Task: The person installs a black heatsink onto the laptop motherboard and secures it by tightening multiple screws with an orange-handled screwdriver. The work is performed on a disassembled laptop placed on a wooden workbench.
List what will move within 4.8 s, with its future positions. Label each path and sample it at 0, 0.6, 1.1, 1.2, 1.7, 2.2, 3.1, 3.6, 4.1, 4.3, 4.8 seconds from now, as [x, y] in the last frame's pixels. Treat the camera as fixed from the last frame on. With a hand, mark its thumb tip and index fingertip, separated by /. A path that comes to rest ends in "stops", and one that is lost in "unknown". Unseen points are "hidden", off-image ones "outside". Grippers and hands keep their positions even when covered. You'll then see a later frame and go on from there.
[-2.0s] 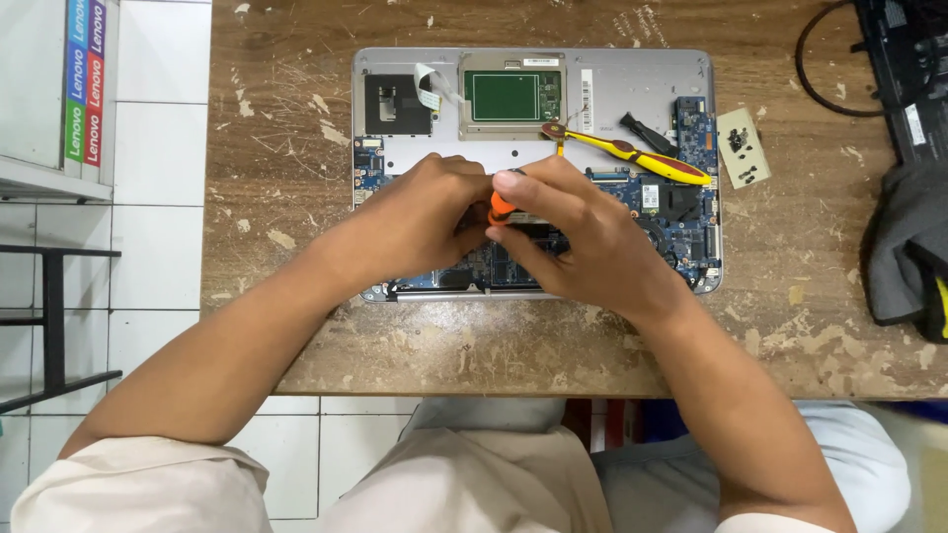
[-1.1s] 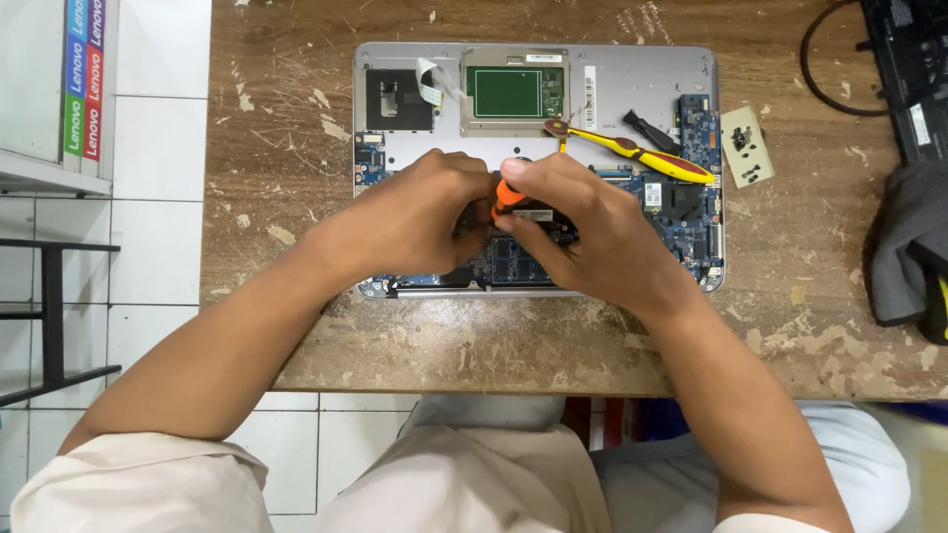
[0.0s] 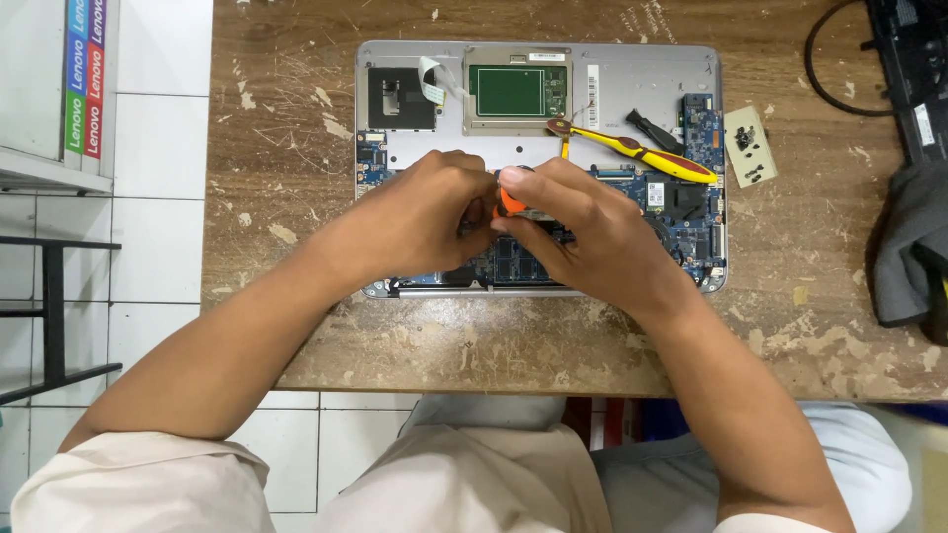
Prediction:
right hand: [508, 223]/[501, 176] [506, 218]/[502, 169] [512, 222]/[499, 179] [512, 223]/[496, 180] [512, 220]/[498, 178] [509, 220]/[500, 176] [502, 218]/[502, 169] [509, 222]/[512, 173] [508, 224]/[504, 177] [512, 221]/[520, 170] [513, 220]/[526, 161]

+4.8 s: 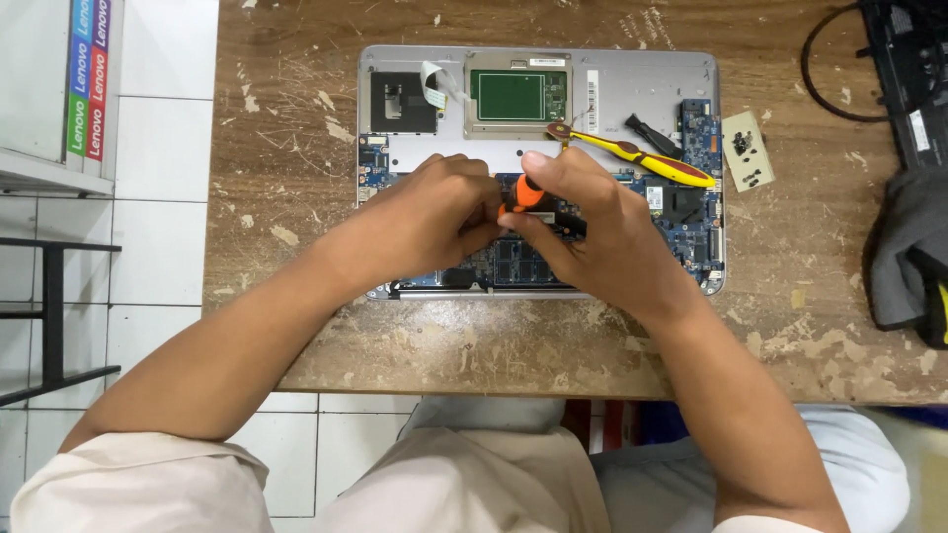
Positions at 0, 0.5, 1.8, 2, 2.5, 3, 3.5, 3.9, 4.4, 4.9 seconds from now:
orange and black screwdriver: [521, 195] [516, 203] [514, 207] [517, 207] [520, 208] [521, 206] [519, 203] [521, 201] [541, 189] [526, 195]
right hand: [514, 222]/[527, 164] [505, 225]/[514, 177] [513, 227]/[514, 177] [513, 230]/[522, 180] [507, 226]/[518, 179] [511, 225]/[522, 176] [511, 223]/[520, 169] [509, 222]/[524, 163] [525, 214]/[565, 142] [514, 218]/[540, 154]

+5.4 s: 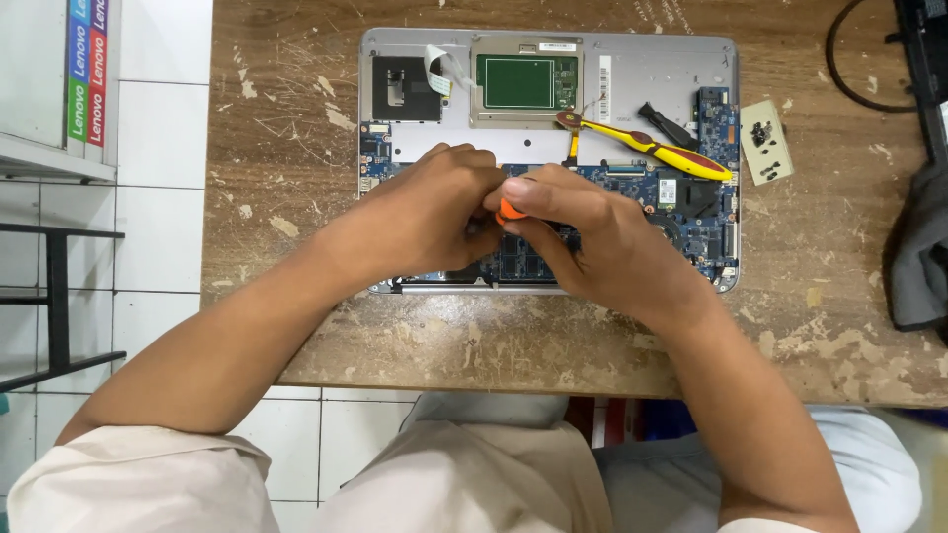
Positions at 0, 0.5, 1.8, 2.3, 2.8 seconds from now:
orange and black screwdriver: [511, 209] [503, 201] [640, 133] [631, 141] [631, 141]
left hand: [487, 237]/[487, 225] [490, 236]/[485, 228] [498, 220]/[498, 221] [509, 223]/[496, 209] [493, 202]/[501, 190]
right hand: [511, 225]/[508, 179] [503, 217]/[491, 176] [606, 165]/[691, 96] [595, 165]/[682, 90] [596, 170]/[677, 102]

